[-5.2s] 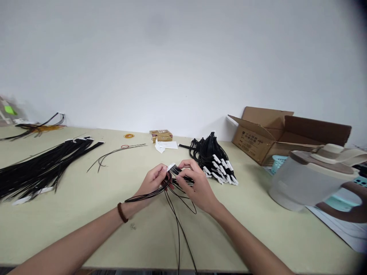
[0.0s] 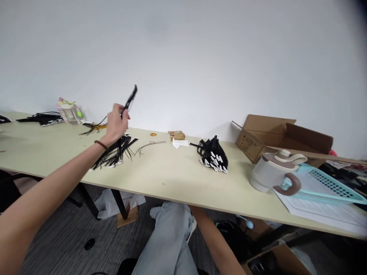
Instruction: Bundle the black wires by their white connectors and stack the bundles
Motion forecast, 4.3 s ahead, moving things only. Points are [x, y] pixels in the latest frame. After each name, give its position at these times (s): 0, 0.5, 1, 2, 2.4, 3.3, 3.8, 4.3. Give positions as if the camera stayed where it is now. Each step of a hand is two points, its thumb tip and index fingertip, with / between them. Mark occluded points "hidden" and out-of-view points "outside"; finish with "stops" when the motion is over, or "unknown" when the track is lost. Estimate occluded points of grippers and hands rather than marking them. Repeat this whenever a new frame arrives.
black wire harness with white connectors: [120, 126] [161, 159] [173, 169] [174, 179] [174, 177] [177, 178] stops
left hand: [127, 112]/[125, 111] [171, 140]/[168, 143] [176, 153]/[177, 155] [185, 164]/[187, 158] [187, 162]/[189, 163] [182, 157]/[183, 159] stops

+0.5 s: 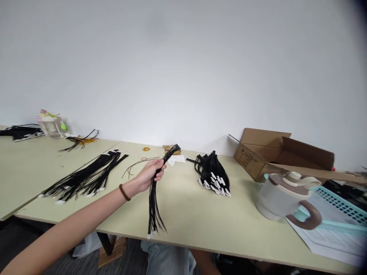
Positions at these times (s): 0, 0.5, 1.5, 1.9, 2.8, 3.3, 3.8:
black wire harness with white connectors: [153, 188] [168, 195] [170, 210] [170, 208] [174, 209] stops
left hand: [165, 163]/[162, 166] [171, 174]/[172, 177] [183, 188]/[184, 181] [184, 186]/[187, 186] [179, 179]/[179, 181] [179, 181]/[178, 183] [180, 182]/[179, 183]

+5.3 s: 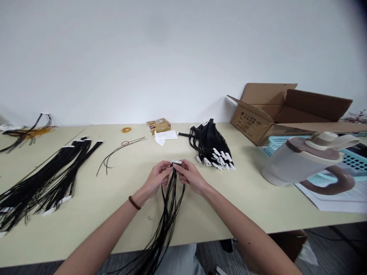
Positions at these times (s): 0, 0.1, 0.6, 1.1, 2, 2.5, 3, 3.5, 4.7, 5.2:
black wire harness with white connectors: [170, 208] [173, 208] [173, 198] [171, 196] [148, 192] [150, 177] [160, 190] [161, 211] [191, 195] [181, 197]
left hand: [174, 167]/[173, 167] [171, 167]/[172, 167] [161, 172]/[165, 182] [166, 165]/[177, 170] unknown
right hand: [175, 166]/[178, 167] [176, 165]/[180, 168] [186, 158]/[185, 159] [188, 155]/[188, 158] [183, 216]/[174, 203] [238, 200]/[224, 187] [257, 195]/[265, 183] [215, 185]/[206, 174] [186, 151]/[184, 154] [177, 159]/[177, 161]

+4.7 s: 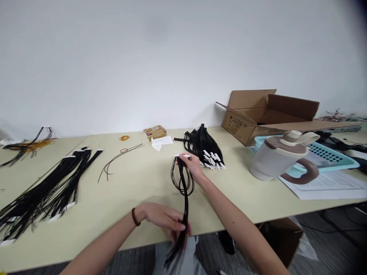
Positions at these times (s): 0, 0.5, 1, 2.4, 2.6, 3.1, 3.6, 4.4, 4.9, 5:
black wire harness with white connectors: [185, 192] [177, 196] [170, 198] [173, 194] [174, 193] [170, 184] [171, 188] stops
left hand: [186, 229]/[186, 238] [160, 166]/[170, 173] [167, 171]/[171, 168] [171, 176]/[175, 178] [172, 175]/[175, 180] [162, 168]/[164, 169] unknown
right hand: [180, 154]/[179, 157] [173, 162]/[173, 164] [167, 169]/[166, 167] [180, 156]/[180, 159] [180, 155]/[177, 155] [172, 169]/[168, 166] [170, 177]/[165, 176] [207, 145]/[202, 145] [176, 167]/[175, 168] [177, 167]/[175, 168]

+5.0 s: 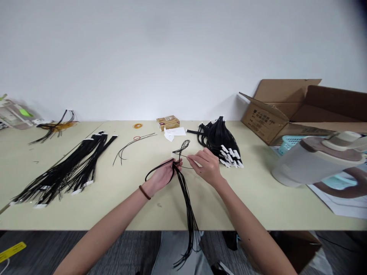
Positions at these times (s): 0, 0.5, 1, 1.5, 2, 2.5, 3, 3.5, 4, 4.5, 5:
right hand: [190, 159]/[188, 159] [190, 160]/[188, 159] [188, 161]/[184, 161] [188, 159]/[187, 161] [186, 161]/[186, 162] [185, 162]/[186, 164] [185, 161]/[185, 163] [184, 162]/[183, 166] [185, 161]/[182, 164] [178, 169]/[175, 170] [179, 170]/[176, 171]

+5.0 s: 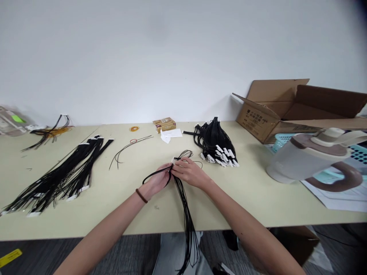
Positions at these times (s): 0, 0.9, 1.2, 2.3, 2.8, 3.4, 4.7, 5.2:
right hand: [175, 173]/[173, 173] [209, 144]/[205, 148] [221, 140]/[217, 136] [180, 165]/[181, 169] [180, 165]/[181, 170] [180, 165]/[181, 170] [179, 165]/[178, 166] [179, 165]/[176, 168]

